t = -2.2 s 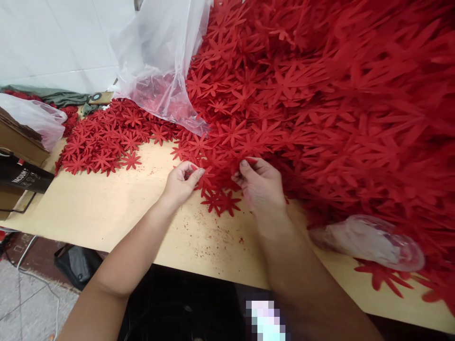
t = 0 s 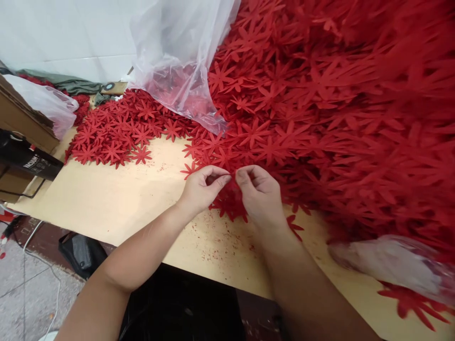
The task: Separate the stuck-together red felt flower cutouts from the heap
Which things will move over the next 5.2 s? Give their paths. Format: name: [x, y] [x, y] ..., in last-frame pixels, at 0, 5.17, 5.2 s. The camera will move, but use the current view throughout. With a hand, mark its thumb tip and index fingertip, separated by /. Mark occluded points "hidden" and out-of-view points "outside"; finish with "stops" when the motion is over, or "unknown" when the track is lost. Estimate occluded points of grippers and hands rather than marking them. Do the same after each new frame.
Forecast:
left hand: [230, 177]/[228, 177] [189, 174]/[213, 175] [190, 175]/[213, 175]

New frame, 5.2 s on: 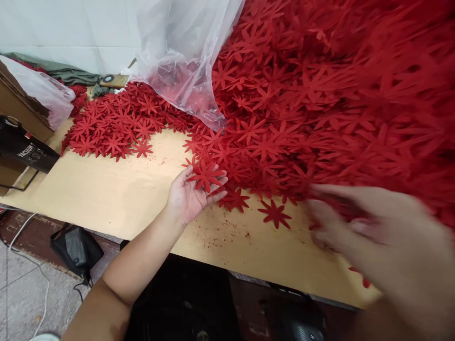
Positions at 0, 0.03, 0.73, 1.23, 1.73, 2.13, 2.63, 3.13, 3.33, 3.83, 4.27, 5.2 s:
left hand: [193, 166]/[217, 167] [194, 167]/[216, 167] [193, 169]/[207, 163] [191, 168]/[205, 163] [194, 168]/[205, 166] [216, 176]/[208, 175] [210, 170]/[203, 177] [201, 166]/[196, 173] [201, 167]/[197, 169] [199, 168]/[194, 171] [196, 166]/[192, 170] [201, 169]/[196, 174]

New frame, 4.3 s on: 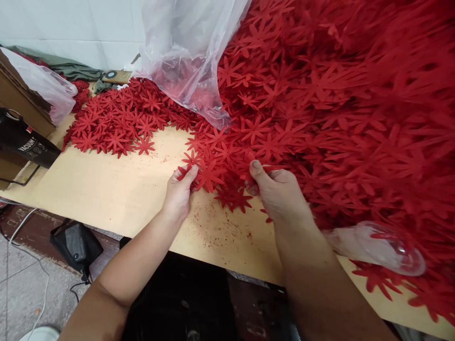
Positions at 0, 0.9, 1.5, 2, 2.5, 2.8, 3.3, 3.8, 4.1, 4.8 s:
stack of red felt flowers: [202, 174] [202, 176] [208, 174] [212, 175] [212, 168] [210, 176] [211, 177] [211, 176] [213, 174] [207, 174]
left hand: [199, 164]/[194, 167] [204, 166]/[199, 171] [205, 166]/[200, 171] [215, 173]/[208, 174] [201, 167]/[202, 169] [210, 170]/[210, 174] [212, 168]/[214, 186] [213, 167]/[209, 181] [223, 170]/[213, 174] [202, 165]/[206, 172]
right hand: [248, 161]/[253, 182] [207, 173]/[206, 167] [212, 169]/[221, 182] [219, 171]/[232, 186] [251, 158]/[264, 150] [218, 176]/[219, 160] [214, 169]/[216, 172] [238, 162]/[245, 157] [215, 170]/[224, 174] [235, 163]/[244, 149]

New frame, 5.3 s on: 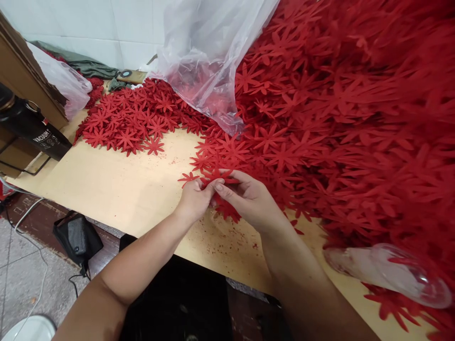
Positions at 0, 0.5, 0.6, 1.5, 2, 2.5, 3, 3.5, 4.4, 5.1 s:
stack of red felt flowers: [219, 181] [222, 180] [222, 182] [224, 179] [224, 183] [227, 181] [228, 186] [226, 188] [225, 181] [231, 194]
left hand: [222, 179]/[222, 189] [222, 180]/[225, 190] [222, 181]/[225, 190] [232, 181]/[229, 184] [226, 178]/[224, 189] [233, 187]/[233, 187] [228, 184]/[224, 191] [229, 177]/[218, 193] [219, 179]/[220, 172] [225, 180]/[218, 188]
right hand: [214, 186]/[214, 177] [249, 166]/[255, 168] [254, 163]/[259, 168] [227, 176]/[228, 181] [230, 179]/[226, 174] [239, 171]/[244, 170] [262, 164]/[273, 164] [220, 192]/[223, 184] [285, 171]/[299, 172] [238, 185]/[241, 193]

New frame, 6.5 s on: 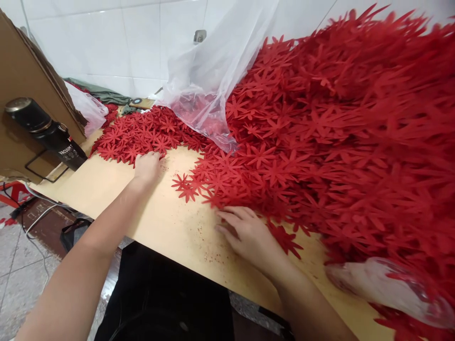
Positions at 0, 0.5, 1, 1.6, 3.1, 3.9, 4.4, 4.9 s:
stack of red felt flowers: [156, 156] [219, 200] [212, 205] [241, 203] [231, 182] [238, 189] [240, 188] [228, 182]
left hand: [156, 160]/[161, 161] [224, 198]/[234, 201] [197, 178]/[209, 169] [235, 182]/[253, 171] [211, 176]/[227, 173] [222, 183]/[235, 182] [231, 183]/[232, 182] [229, 181]/[219, 181]
right hand: [218, 226]/[212, 219] [225, 193]/[220, 170] [222, 220]/[214, 182] [266, 195]/[240, 164] unknown

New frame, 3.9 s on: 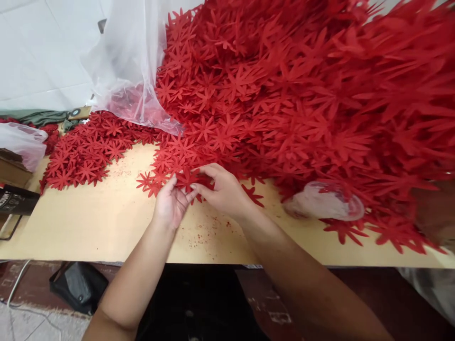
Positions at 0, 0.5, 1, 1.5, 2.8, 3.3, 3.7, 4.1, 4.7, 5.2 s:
stack of red felt flowers: [186, 180] [187, 182] [176, 178] [180, 179] [184, 175] [176, 180] [189, 171] [186, 173] [190, 170] [186, 175]
left hand: [179, 174]/[188, 170] [183, 173]/[185, 171] [181, 172]/[175, 174] [178, 170]/[172, 178] [180, 175]/[176, 176] [169, 170]/[167, 174] [184, 172]/[179, 173] stops
right hand: [192, 185]/[190, 174] [186, 174]/[201, 187] [207, 153]/[206, 160] [176, 174]/[178, 176] [194, 158]/[202, 165] [186, 178]/[188, 171] [194, 165]/[204, 176] [188, 179]/[190, 177] [203, 156]/[211, 166] [202, 159]/[206, 160]

